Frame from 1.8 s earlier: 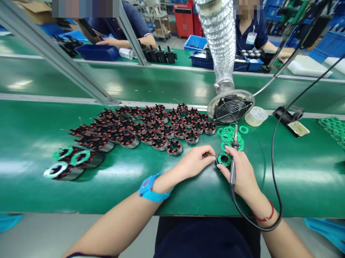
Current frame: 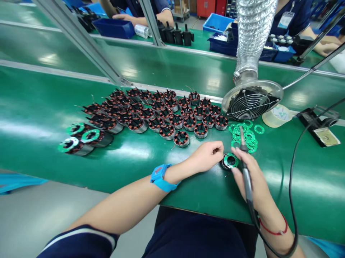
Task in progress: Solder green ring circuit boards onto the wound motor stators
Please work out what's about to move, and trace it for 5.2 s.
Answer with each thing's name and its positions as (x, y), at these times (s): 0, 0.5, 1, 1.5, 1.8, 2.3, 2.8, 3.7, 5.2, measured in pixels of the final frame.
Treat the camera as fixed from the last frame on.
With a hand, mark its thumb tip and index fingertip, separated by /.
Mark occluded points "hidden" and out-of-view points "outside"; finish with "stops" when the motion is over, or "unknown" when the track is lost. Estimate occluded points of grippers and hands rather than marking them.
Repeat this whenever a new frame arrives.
soldering iron: (246, 178) (250, 176) (246, 184) (277, 192) (274, 189) (247, 179) (245, 175) (277, 194) (247, 185)
left hand: (221, 155)/(219, 158) (219, 155)/(221, 157) (223, 156)/(223, 159) (219, 157)/(218, 159) (218, 156)/(217, 159) (218, 157)/(217, 158) (220, 157)/(221, 158) (219, 157)/(219, 159) (229, 171)/(233, 155)
right hand: (235, 168)/(235, 151) (234, 165)/(238, 150) (234, 168)/(230, 155) (257, 180)/(251, 171) (254, 179)/(248, 172) (234, 169)/(233, 151) (229, 166)/(235, 149) (253, 180)/(250, 168) (236, 169)/(238, 156)

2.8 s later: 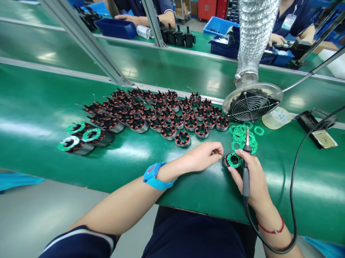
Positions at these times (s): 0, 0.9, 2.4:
soldering iron: (246, 176) (277, 194) (248, 185)
left hand: (221, 158)/(221, 159) (219, 158)/(220, 160) (229, 171)/(233, 156)
right hand: (230, 166)/(235, 150) (254, 181)/(250, 169) (236, 170)/(238, 157)

